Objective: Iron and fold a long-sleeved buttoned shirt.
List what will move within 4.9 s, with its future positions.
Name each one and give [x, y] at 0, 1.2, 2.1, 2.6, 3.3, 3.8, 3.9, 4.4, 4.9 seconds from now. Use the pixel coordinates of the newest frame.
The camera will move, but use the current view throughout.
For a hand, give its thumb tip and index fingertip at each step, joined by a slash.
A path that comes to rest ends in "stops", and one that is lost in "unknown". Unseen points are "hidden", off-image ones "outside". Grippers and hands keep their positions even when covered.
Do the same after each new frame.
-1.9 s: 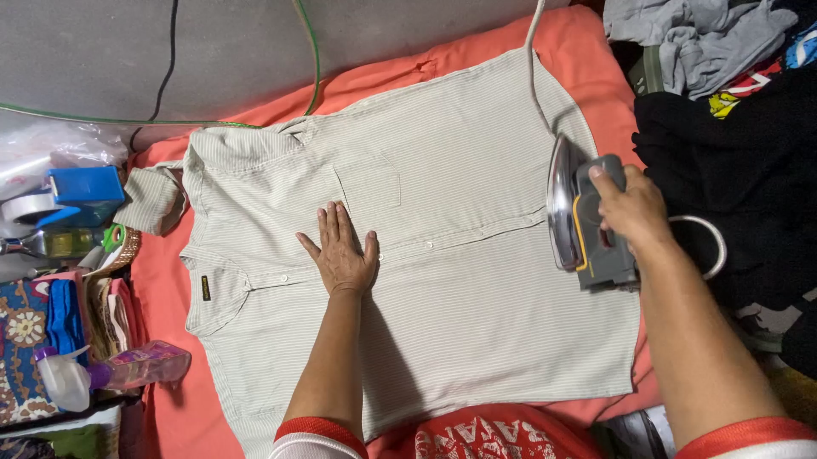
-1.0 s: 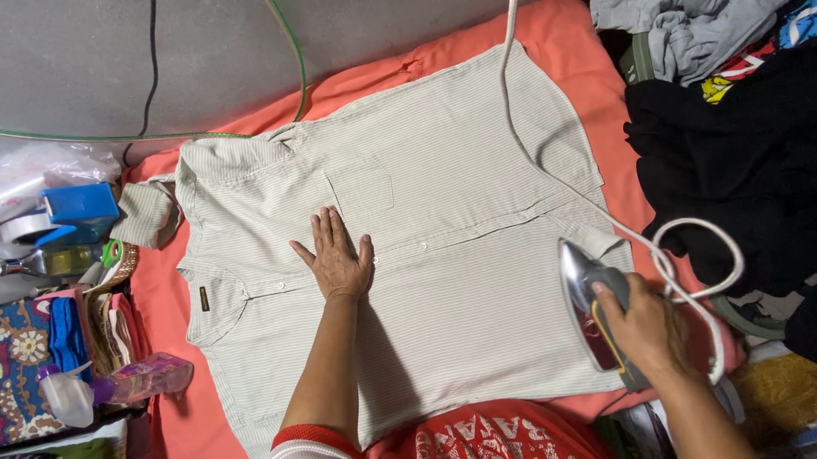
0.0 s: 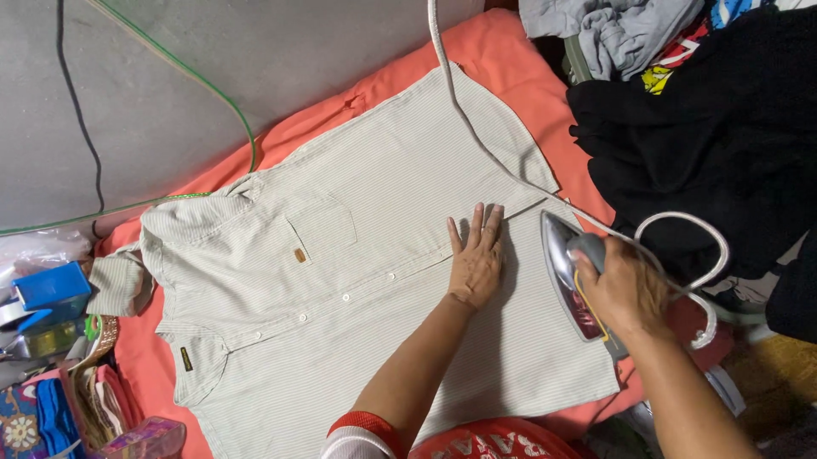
gray electric iron: [578, 278] [545, 247] [533, 242] [544, 235] [486, 200] [414, 222] [401, 221] [358, 262] [312, 265]
left hand: [498, 255]/[501, 220] [451, 272]/[421, 237] [445, 277]/[415, 239] [437, 292]/[397, 254] [395, 317]/[347, 286] [349, 325]/[295, 311] [342, 330]/[289, 316] [333, 336]/[277, 323] [314, 341]/[262, 342]
right hand: [575, 257]/[606, 249] [529, 234]/[560, 218] [517, 245]/[543, 218] [525, 215]/[559, 200] [463, 205]/[487, 171] [394, 252]/[402, 213] [382, 255]/[393, 219] [351, 299]/[349, 267] [295, 302]/[304, 270]

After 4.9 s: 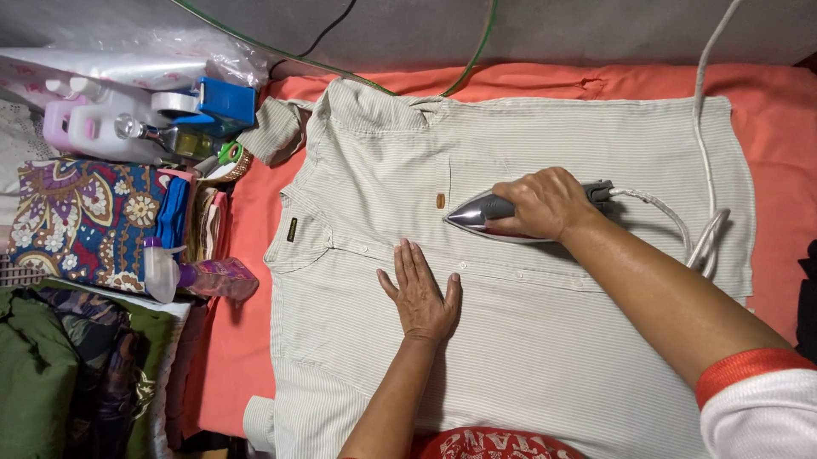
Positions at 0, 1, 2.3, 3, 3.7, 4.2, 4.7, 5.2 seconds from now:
gray electric iron: [521, 214] [453, 221] [552, 154] [710, 191] [634, 219] [667, 249] stops
left hand: [456, 276]/[411, 245] [284, 274]/[268, 266] [393, 257]/[371, 227] [391, 255]/[368, 226] [374, 285]/[347, 261] [314, 324]/[271, 325] [337, 324]/[313, 329] [352, 339]/[344, 336]
right hand: [485, 236]/[504, 212] [422, 244]/[434, 217] [521, 146]/[553, 123] [692, 172]/[749, 162] [605, 220]/[625, 200] [639, 370]/[656, 366] [676, 399]/[691, 403] [676, 393]/[679, 391]

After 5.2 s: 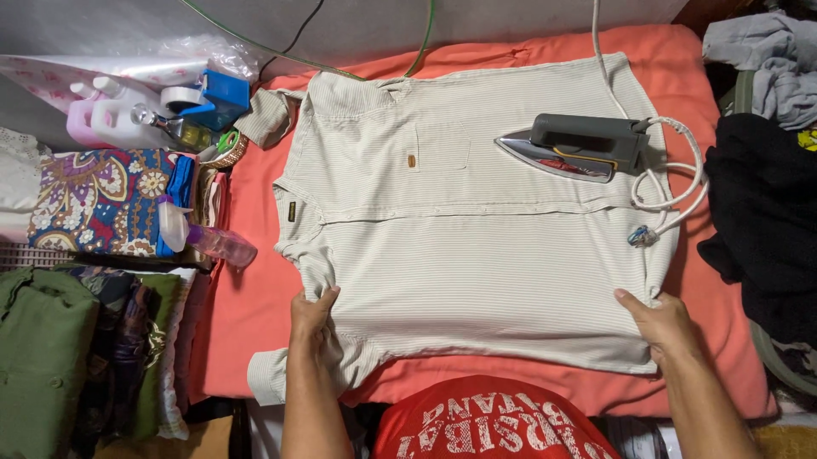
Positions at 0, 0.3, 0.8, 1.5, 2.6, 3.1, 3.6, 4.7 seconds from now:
gray electric iron: [574, 147] [574, 147] [574, 147] [492, 178] [371, 132] [336, 145] [316, 136] [302, 167]
pale striped button shirt: [475, 214] [480, 240] [480, 258] [471, 258] [470, 247] [460, 248] [434, 245] [425, 245]
left hand: [335, 288]/[327, 289] [337, 318]/[331, 311] [293, 319]/[276, 310] [282, 233]/[272, 236] [297, 157]/[294, 163] [292, 159]/[293, 165] [281, 198]/[283, 208] [278, 199]/[279, 206]
right hand: [617, 294]/[622, 296] [633, 335]/[637, 334] [626, 259]/[657, 245] [490, 193]/[506, 170] [365, 163]/[381, 139] [323, 168]/[341, 148] [301, 153]/[318, 134] [291, 186]/[309, 170]

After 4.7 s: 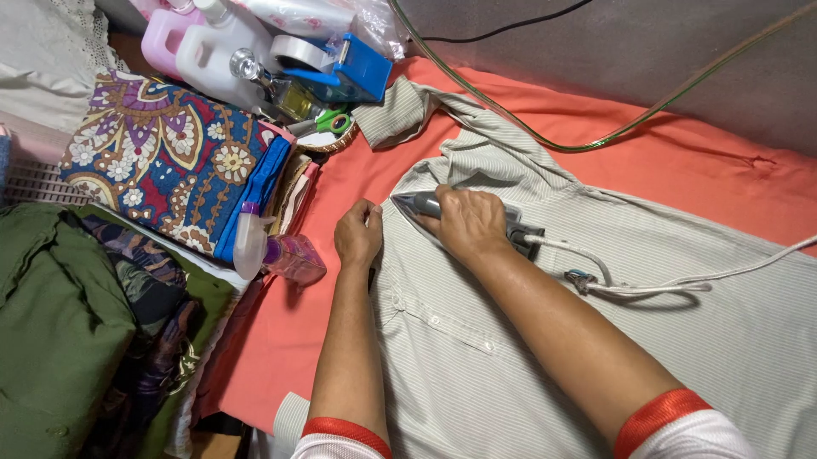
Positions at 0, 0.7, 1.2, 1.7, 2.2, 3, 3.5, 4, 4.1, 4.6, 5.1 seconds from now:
gray electric iron: [460, 223] [439, 234] [436, 249] [452, 285] [453, 282] [460, 294] [472, 346] [475, 388] [480, 406] [553, 432] [624, 408]
pale striped button shirt: [549, 357] [547, 361] [545, 362] [557, 374] [558, 377] [558, 402] [551, 383] [541, 361] stops
left hand: [378, 207]/[373, 213] [357, 240]/[351, 242] [350, 241]/[349, 240] [350, 244]/[349, 242] [348, 296]/[341, 277] [367, 348]/[316, 323] [344, 351]/[323, 335] [338, 354]/[339, 326] [372, 344]/[385, 314] [383, 339]/[399, 306] [428, 334]/[411, 294]
right hand: [417, 219]/[445, 207] [399, 239]/[423, 224] [392, 254]/[416, 238] [410, 288]/[434, 273] [414, 293]/[441, 279] [423, 306]/[454, 294] [440, 358]/[474, 350] [445, 414]/[462, 377] [456, 436]/[468, 409] [529, 453]/[549, 418] [606, 419]/[635, 402]

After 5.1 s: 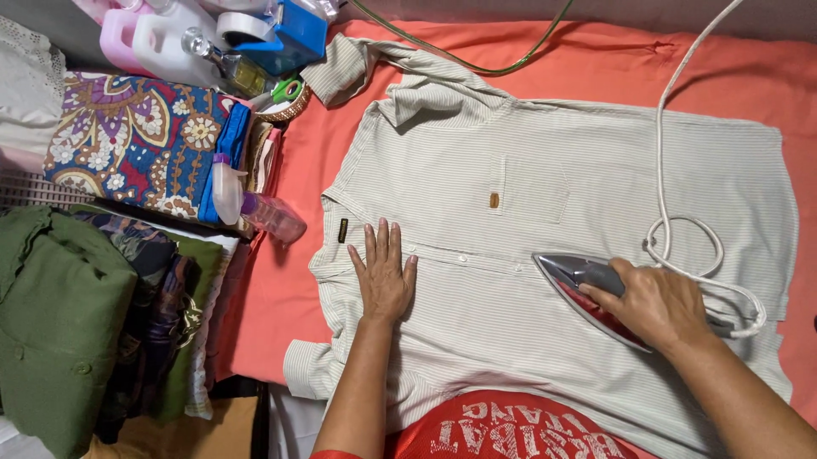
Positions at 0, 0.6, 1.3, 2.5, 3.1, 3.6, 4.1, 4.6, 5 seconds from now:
gray electric iron: [613, 296] [567, 235] [598, 189] [720, 179] [683, 156] [673, 153] stops
pale striped button shirt: [530, 272] [530, 272] [530, 272] [530, 272] [530, 272] [520, 264] [531, 266] [551, 272] [548, 269]
left hand: [415, 256]/[394, 224] [414, 256]/[393, 222] [456, 225]/[430, 192] [451, 220]/[428, 188] [449, 221]/[428, 186] [452, 222]/[431, 187] [451, 224]/[428, 191] [515, 361]/[500, 353] [511, 401]/[512, 379]
right hand: [583, 294]/[612, 278] [539, 235]/[568, 215] [577, 167]/[615, 160] [707, 171]/[751, 144] [738, 151]/[783, 140] [750, 291]/[774, 300] [758, 308]/[814, 295] [643, 390]/[661, 393] [617, 426]/[616, 420]

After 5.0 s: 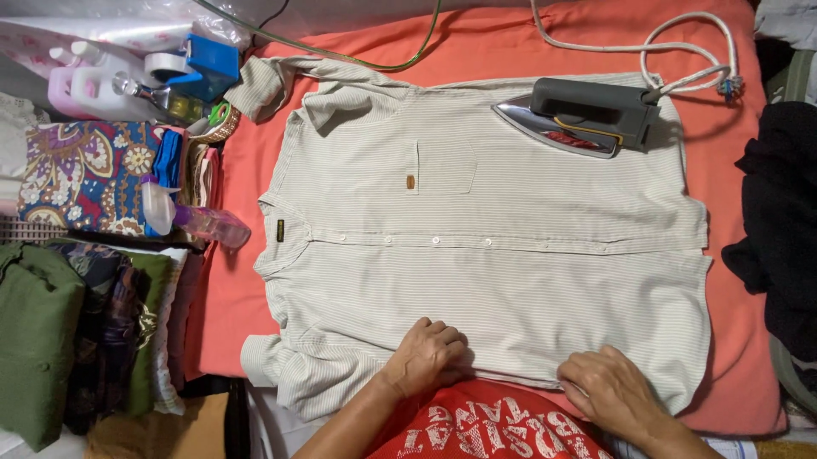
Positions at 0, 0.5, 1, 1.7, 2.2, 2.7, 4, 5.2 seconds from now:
pale striped button shirt: [483, 245] [462, 245] stops
purple spray bottle: [199, 221] [199, 221] [211, 242] [472, 262] [500, 263] [487, 273] [534, 305] [445, 286]
left hand: [462, 375]/[462, 353] [413, 320]/[410, 315] [236, 238]/[199, 248] [485, 277]/[453, 241] [504, 291]/[473, 250] [414, 281]/[386, 249] [411, 279]/[388, 244] [289, 282]/[269, 269]
right hand: [564, 382]/[563, 376] [532, 364]/[547, 359] [372, 325]/[381, 319] [443, 270]/[471, 227] [489, 244]/[505, 230] [450, 245]/[460, 243] [491, 275]/[501, 271] [394, 265]/[413, 268]

